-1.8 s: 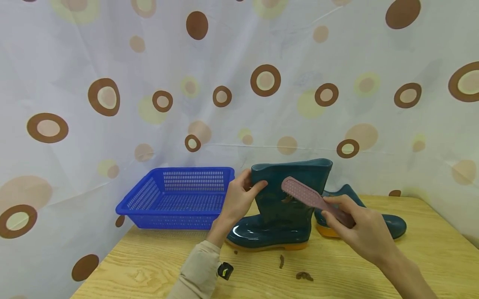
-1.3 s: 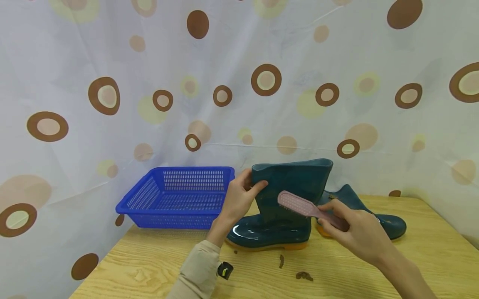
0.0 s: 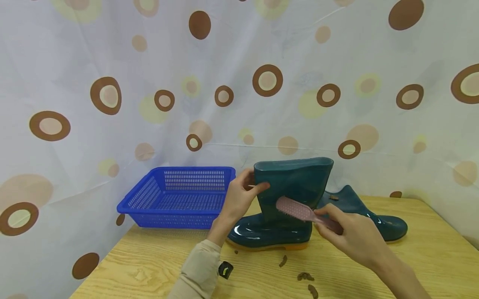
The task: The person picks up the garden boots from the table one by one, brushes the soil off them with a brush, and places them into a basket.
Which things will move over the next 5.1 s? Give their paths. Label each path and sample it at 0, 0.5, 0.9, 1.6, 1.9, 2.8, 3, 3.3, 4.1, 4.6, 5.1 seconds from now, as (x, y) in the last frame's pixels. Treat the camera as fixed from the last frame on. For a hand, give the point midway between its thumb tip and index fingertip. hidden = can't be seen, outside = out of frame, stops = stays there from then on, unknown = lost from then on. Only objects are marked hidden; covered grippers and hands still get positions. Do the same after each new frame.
teal rubber boot with orange sole: (283, 214) (287, 210) (287, 209) (292, 208) (290, 202) (243, 161) (230, 159) (208, 162) (202, 186) stops
pink scrubbing brush: (308, 214) (322, 197) (327, 192) (334, 190) (333, 190) (332, 190) (331, 191) (331, 191) (331, 192) (331, 192) (334, 191)
left hand: (271, 178) (275, 196) (273, 208) (277, 207) (275, 199) (234, 156) (221, 154) (200, 157) (191, 182) (192, 185) (201, 183)
right hand: (319, 217) (333, 205) (337, 200) (342, 197) stops

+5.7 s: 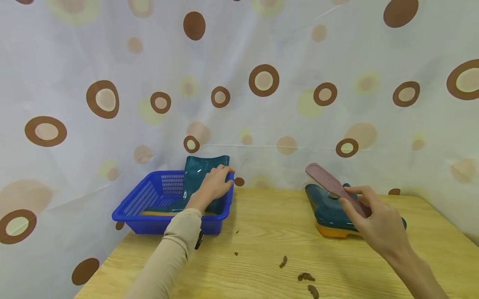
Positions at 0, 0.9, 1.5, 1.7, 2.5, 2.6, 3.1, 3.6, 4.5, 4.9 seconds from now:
teal rubber boot with orange sole: (335, 213) (335, 213) (345, 214) (347, 215) (343, 213) (342, 213) (339, 209) (322, 210) (299, 216) (297, 217)
pink scrubbing brush: (336, 188) (342, 185) (347, 183) (348, 183) (347, 184) (346, 184) (348, 185) (345, 185) (333, 189) (328, 188)
left hand: (240, 176) (297, 185) (322, 197) (323, 198) (316, 194) (316, 193) (314, 191) (295, 192) (272, 200) (271, 200)
right hand: (343, 195) (351, 193) (356, 193) (358, 192) (357, 193) (357, 193) (357, 193) (355, 194) (342, 196) (336, 195)

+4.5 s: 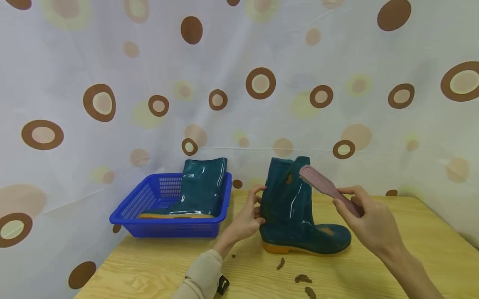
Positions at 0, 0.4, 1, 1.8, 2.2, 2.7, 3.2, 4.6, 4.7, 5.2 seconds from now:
pink scrubbing brush: (329, 189) (323, 188) (323, 187) (321, 188) (320, 188) (319, 188) (318, 189) (315, 198) (315, 196) (317, 190)

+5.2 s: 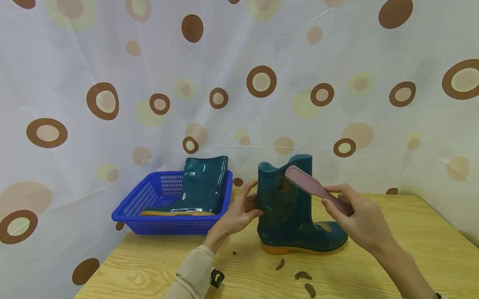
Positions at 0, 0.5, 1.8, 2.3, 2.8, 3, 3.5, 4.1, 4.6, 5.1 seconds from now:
teal rubber boot with orange sole: (289, 213) (288, 212) (288, 213) (289, 213) (289, 213) (289, 213) (288, 213) (287, 212) (277, 208) (278, 208)
pink scrubbing brush: (317, 189) (315, 192) (316, 194) (314, 198) (316, 201) (312, 207) (314, 198) (311, 219) (325, 197) (326, 206)
right hand: (327, 196) (325, 200) (325, 200) (323, 203) (324, 208) (322, 212) (325, 203) (320, 219) (334, 202) (332, 208)

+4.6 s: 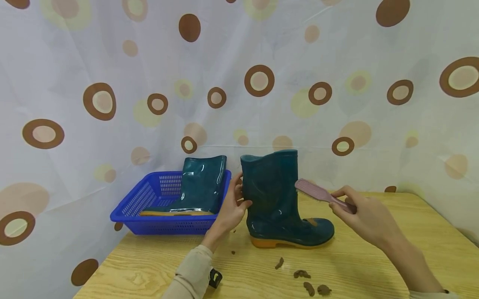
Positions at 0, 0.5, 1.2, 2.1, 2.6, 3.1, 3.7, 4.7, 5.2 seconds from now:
pink scrubbing brush: (324, 195) (324, 205) (323, 219) (323, 220) (321, 220) (323, 220) (323, 221) (326, 221) (325, 215)
right hand: (332, 200) (330, 206) (330, 222) (329, 223) (326, 222) (330, 223) (329, 222) (331, 223) (332, 218)

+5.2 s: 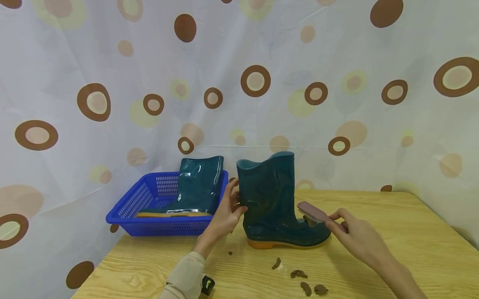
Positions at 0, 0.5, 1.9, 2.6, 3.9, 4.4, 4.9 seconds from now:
pink scrubbing brush: (321, 215) (328, 219) (329, 221) (334, 221) (319, 204) (316, 206) (314, 209)
left hand: (249, 190) (249, 190) (248, 190) (248, 190) (249, 187) (256, 193) (257, 196)
right hand: (328, 218) (333, 222) (335, 224) (340, 222) (327, 208) (324, 211) (322, 214)

